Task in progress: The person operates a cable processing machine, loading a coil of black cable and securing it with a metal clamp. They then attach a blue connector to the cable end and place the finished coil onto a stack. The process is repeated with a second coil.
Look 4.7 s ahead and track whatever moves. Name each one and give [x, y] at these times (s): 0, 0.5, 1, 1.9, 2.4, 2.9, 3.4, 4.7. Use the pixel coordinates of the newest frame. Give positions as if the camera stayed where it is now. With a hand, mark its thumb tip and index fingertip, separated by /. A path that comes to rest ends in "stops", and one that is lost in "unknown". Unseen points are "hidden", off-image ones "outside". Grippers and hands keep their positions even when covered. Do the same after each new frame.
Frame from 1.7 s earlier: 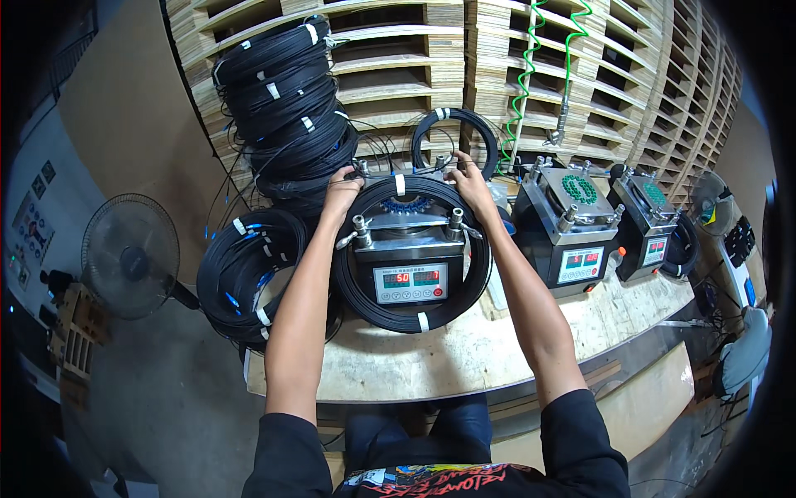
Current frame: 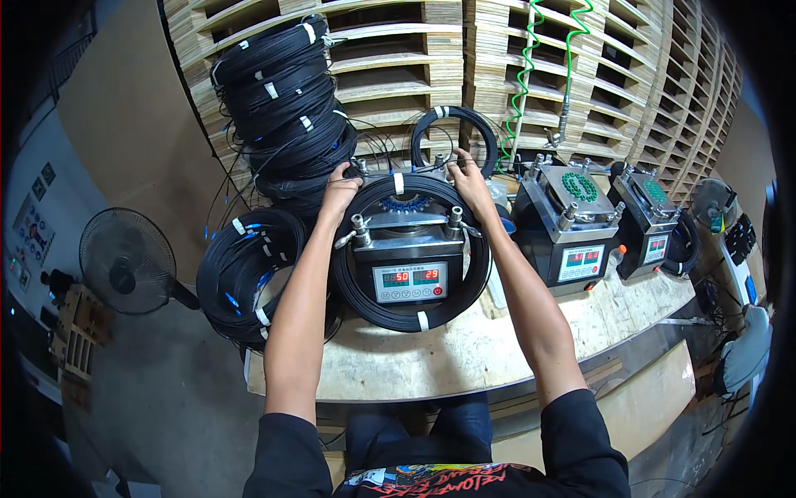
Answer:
right hand: [449, 164]/[454, 149] [450, 164]/[452, 147] [446, 164]/[450, 149] [448, 164]/[452, 148] [454, 169]/[453, 155] [442, 149]/[447, 164] [444, 154]/[440, 151] [448, 171]/[448, 176]

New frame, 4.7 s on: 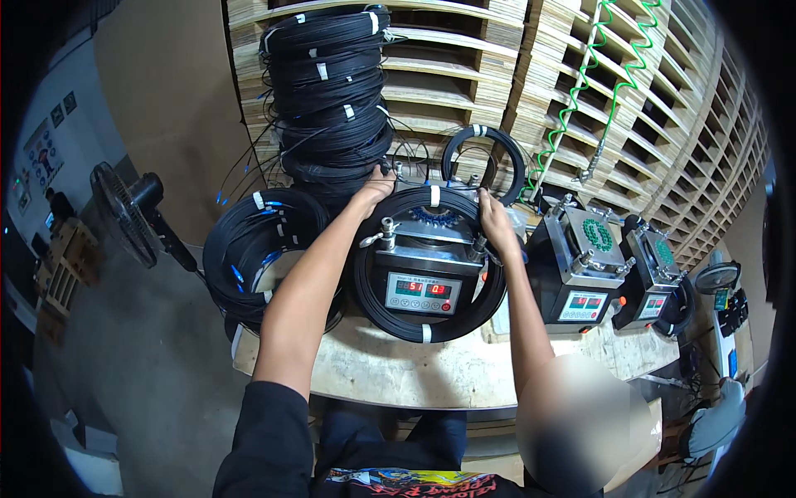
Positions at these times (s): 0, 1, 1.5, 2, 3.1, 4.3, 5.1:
left hand: [389, 170]/[379, 165] [392, 154]/[398, 159] [387, 175]/[387, 176] [362, 232]/[355, 229] [390, 230]/[373, 199] stops
right hand: [479, 191]/[476, 195] [484, 192]/[478, 192] [487, 192]/[481, 198] [482, 191]/[478, 197] [493, 247]/[503, 241] [446, 179]/[443, 167] [454, 185]/[453, 186]

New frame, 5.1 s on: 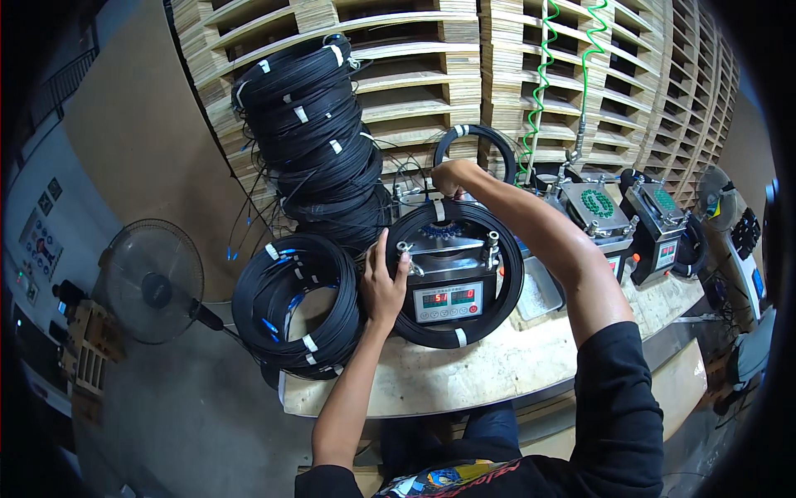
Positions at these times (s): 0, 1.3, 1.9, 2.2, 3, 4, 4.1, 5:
black cable coil with white tape and blue connectors: [451, 275] [446, 273] [446, 274] [449, 274] [444, 274] [462, 291] [467, 329] [456, 393]
left hand: [403, 255]/[382, 231] [412, 197]/[412, 196] [433, 161]/[421, 162] [408, 229]/[397, 235] [395, 297]/[382, 269] [390, 303]/[369, 265] [395, 337]/[376, 298] [407, 401]/[396, 365]
right hand: [451, 192]/[450, 193] [461, 194]/[466, 190] [465, 193]/[470, 189] [473, 189]/[474, 186] [499, 258]/[513, 236] [528, 273]/[539, 240] [531, 305]/[541, 273] [501, 369]/[506, 347]

